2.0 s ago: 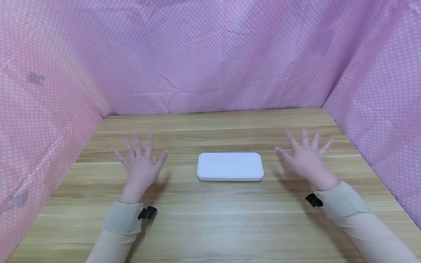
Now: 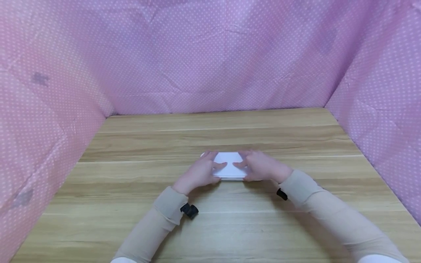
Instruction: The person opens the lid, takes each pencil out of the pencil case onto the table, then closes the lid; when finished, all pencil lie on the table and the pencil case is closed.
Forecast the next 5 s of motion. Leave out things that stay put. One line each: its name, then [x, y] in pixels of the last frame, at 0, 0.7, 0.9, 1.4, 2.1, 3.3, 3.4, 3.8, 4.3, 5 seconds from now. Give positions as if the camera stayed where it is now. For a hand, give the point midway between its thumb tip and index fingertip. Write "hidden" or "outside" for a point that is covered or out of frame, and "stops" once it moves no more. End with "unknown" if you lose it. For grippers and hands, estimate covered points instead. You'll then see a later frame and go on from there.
white pencil case: [232, 166] [231, 165] [231, 166] [231, 166] [232, 165] [231, 155] stops
left hand: [222, 172] [223, 173] [223, 172] [222, 172] [222, 169] [216, 161] [215, 161] [213, 161] [211, 162] [209, 162]
right hand: [238, 173] [238, 172] [238, 173] [239, 173] [241, 167] [254, 130] [257, 129] [256, 131] [255, 134] [254, 128]

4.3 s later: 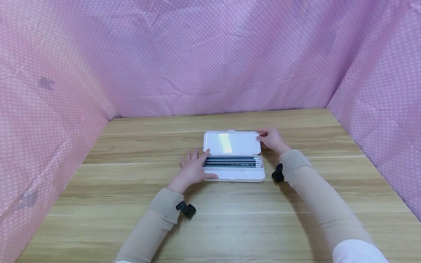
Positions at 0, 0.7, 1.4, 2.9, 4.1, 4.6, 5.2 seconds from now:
black striped pencil: hidden hidden hidden hidden [232, 158] [235, 150] [252, 144]
right hand: [256, 135] [255, 129] [231, 153] [231, 163] [229, 160] [232, 151] [252, 143]

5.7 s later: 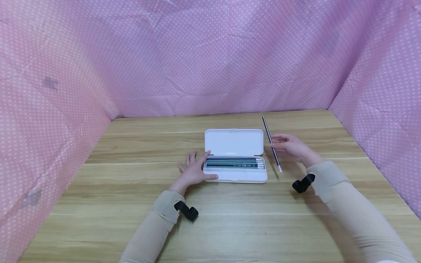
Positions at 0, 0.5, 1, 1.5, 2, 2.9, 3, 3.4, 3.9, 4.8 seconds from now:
black striped pencil: [272, 144] [281, 148] [279, 151] stops
right hand: [271, 141] [278, 145] [277, 150] [277, 150] [276, 150] [275, 143] [272, 143] [256, 148] [238, 155] [231, 164]

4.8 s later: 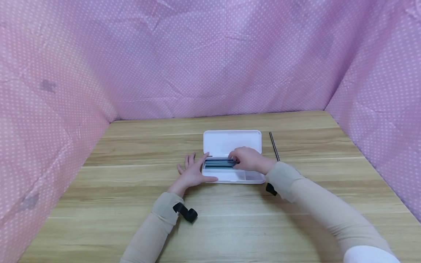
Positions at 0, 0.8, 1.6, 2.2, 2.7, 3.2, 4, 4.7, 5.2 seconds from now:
teal striped pencil: hidden hidden hidden [234, 159] [239, 148] [258, 148] [280, 148] [285, 152] [285, 154]
right hand: [230, 165] [230, 167] [229, 167] [230, 162] [238, 151] [254, 147] [276, 145] [281, 150] [282, 152]

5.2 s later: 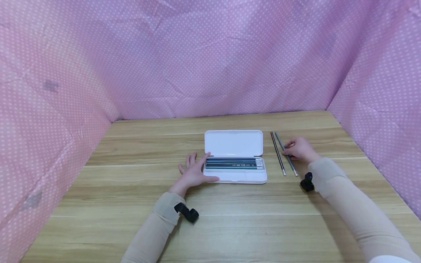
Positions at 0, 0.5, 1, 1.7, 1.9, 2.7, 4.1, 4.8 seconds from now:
right hand: [284, 152] [284, 152] [283, 151] [282, 152] [282, 151] [282, 146] [237, 155] [228, 164]

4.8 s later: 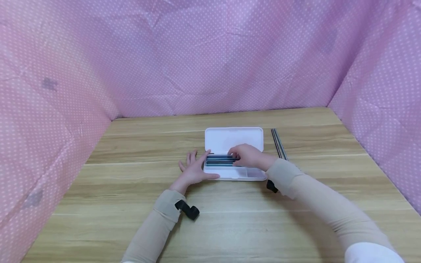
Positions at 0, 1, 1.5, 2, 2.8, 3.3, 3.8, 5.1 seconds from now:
black striped pencil: hidden hidden hidden [234, 158] [240, 148] [252, 147] [264, 148] [289, 146]
right hand: [229, 162] [229, 165] [229, 166] [229, 161] [236, 148] [248, 144] [260, 144] [286, 143]

